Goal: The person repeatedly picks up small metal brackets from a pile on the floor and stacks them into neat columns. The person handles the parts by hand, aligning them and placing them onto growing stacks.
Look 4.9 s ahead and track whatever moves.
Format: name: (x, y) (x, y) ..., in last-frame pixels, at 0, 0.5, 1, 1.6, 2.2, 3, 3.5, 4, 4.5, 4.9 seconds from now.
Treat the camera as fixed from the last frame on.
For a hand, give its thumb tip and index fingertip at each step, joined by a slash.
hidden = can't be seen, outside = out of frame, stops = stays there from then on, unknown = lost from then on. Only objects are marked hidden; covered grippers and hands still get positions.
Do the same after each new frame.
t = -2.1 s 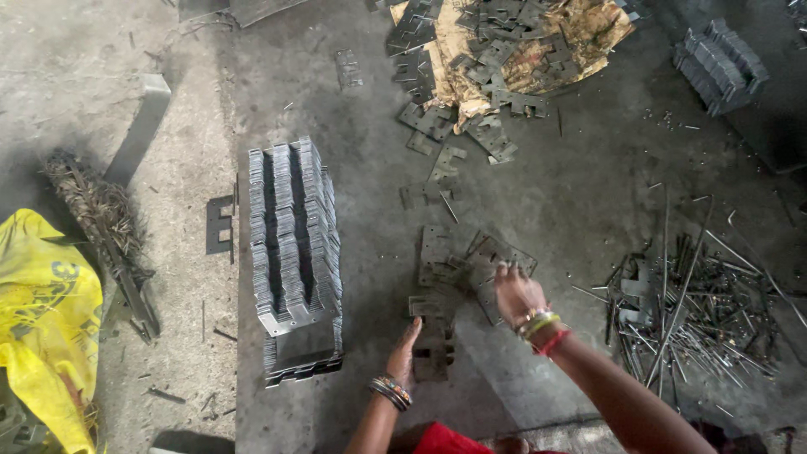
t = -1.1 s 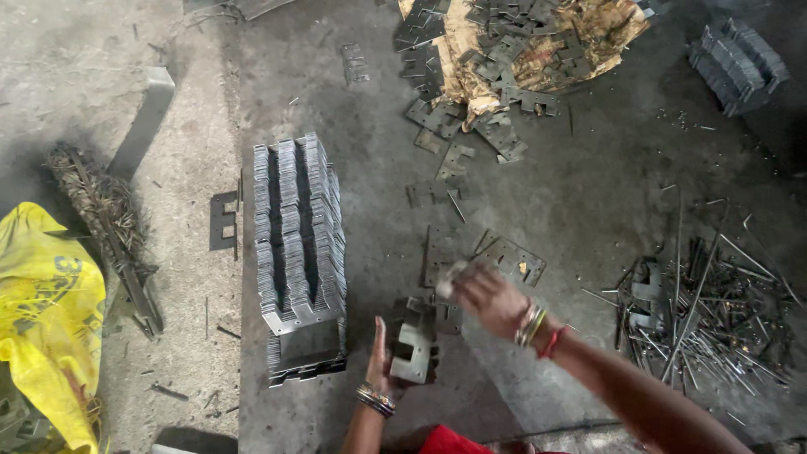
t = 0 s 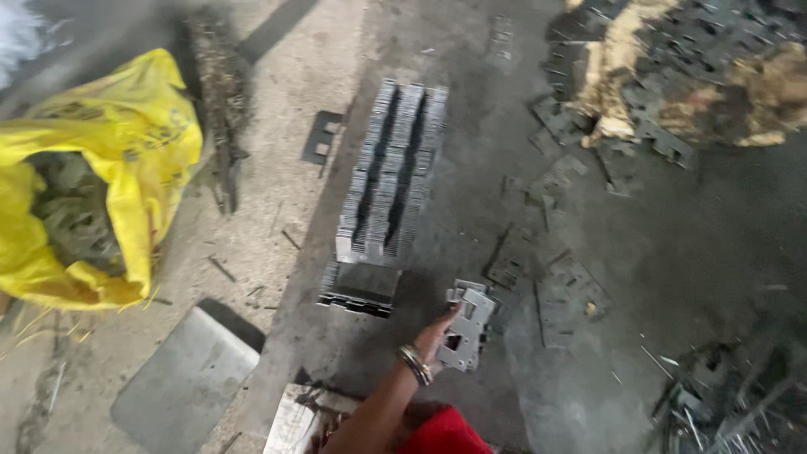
bunch of notched metal brackets: (465, 328) (455, 316) (468, 320) (465, 314) (454, 318) (446, 315) (455, 308) (502, 351) (587, 362) (563, 360)
short dark metal rod: hidden hidden hidden hidden (486, 304) (486, 304) (493, 306) (658, 319) stops
left hand: (456, 308)/(475, 316) (457, 319)/(462, 323) (450, 298)/(471, 306) (441, 284)/(467, 297) (423, 286)/(459, 300) (415, 282)/(461, 302) (421, 282)/(464, 292) (488, 324)/(497, 340) (541, 368)/(552, 357) (545, 350)/(539, 328)
right hand: (507, 390)/(480, 355) (585, 295)/(603, 271) (574, 306)/(580, 291) (559, 300)/(562, 280) (533, 253)/(509, 241) (530, 297)/(518, 286) (502, 327)/(501, 314) (608, 355)/(600, 332) (584, 401)/(625, 359) (575, 382)/(598, 354)

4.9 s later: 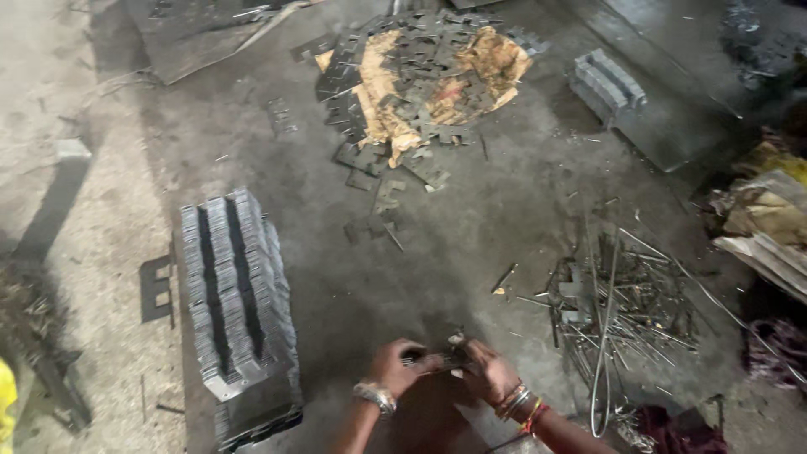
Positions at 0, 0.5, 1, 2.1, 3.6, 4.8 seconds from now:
long bent wire tongs: (604, 330) (604, 330) (604, 330) (604, 330) (592, 299) (455, 64)
left hand: (420, 361)/(410, 343) (362, 345)/(365, 336) (372, 335)/(386, 332) (390, 344)/(397, 335) (262, 396)/(252, 356) (435, 234)/(408, 207)
right hand: (455, 372)/(456, 338) (447, 368)/(452, 330) (449, 365)/(458, 319) (440, 374)/(450, 332) (550, 341)/(573, 323) (460, 107)/(471, 96)

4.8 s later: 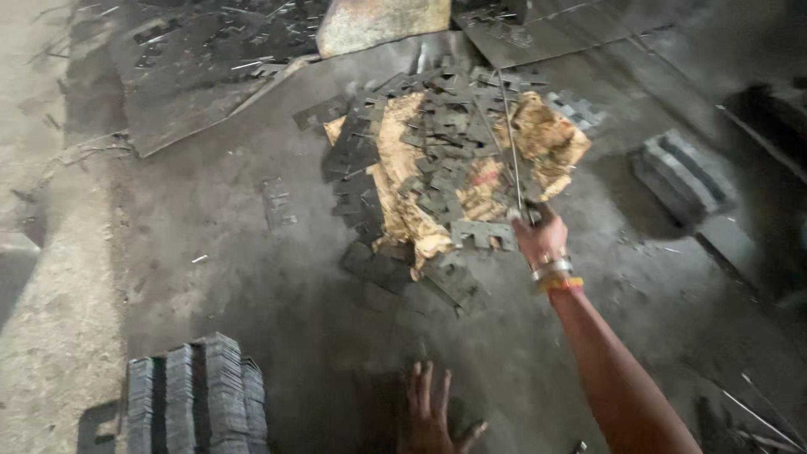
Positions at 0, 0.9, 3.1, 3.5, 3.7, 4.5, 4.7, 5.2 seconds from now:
long bent wire tongs: (513, 164) (503, 179) (402, 139) (498, 117) (517, 162) (587, 269) (612, 306) (561, 366)
torn tan and white sack: (467, 170) (474, 198) (458, 291) (452, 297) (458, 294) (462, 302) (478, 307) (450, 326)
heap of loose metal brackets: (448, 145) (452, 170) (445, 258) (450, 253) (455, 250) (460, 242) (475, 258) (440, 280)
left hand: (482, 422)/(443, 369) (478, 409)/(451, 370) (482, 380)/(477, 362) (482, 377)/(479, 362) (482, 380)/(482, 367) (492, 423)/(479, 395) (453, 437)/(454, 415) (527, 442)/(529, 415)
right hand: (518, 220)/(532, 204) (507, 242)/(511, 229) (423, 186)/(422, 171) (498, 159)/(513, 150) (528, 212)/(538, 201) (599, 387)/(616, 352) (604, 369)/(628, 339) outside/(574, 425)

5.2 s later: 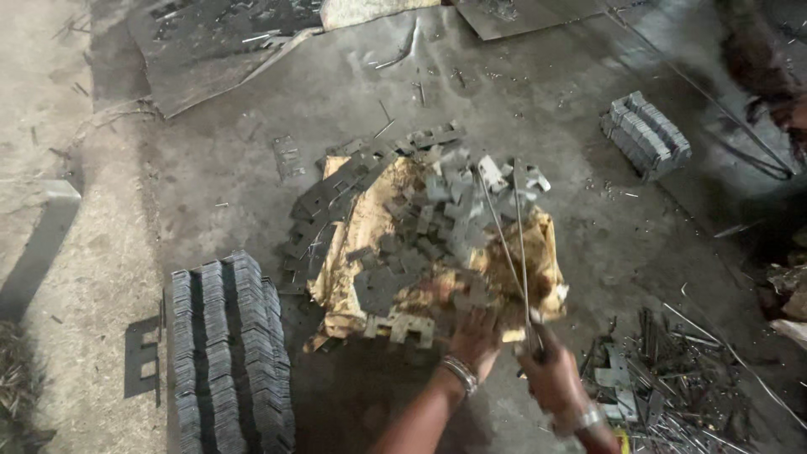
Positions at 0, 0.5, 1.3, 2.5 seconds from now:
long bent wire tongs: (517, 259) (565, 214) (630, 306) (612, 337)
torn tan and white sack: (435, 259) (441, 270) (543, 365) (406, 124)
heap of loose metal brackets: (429, 227) (430, 231) (434, 246) (470, 309)
left hand: (495, 339)/(498, 319) (498, 334)/(497, 315) (496, 356)/(512, 331) outside
right hand: (520, 354)/(533, 321) (577, 318)/(597, 274) (626, 364)/(653, 330) (609, 412)/(638, 374)

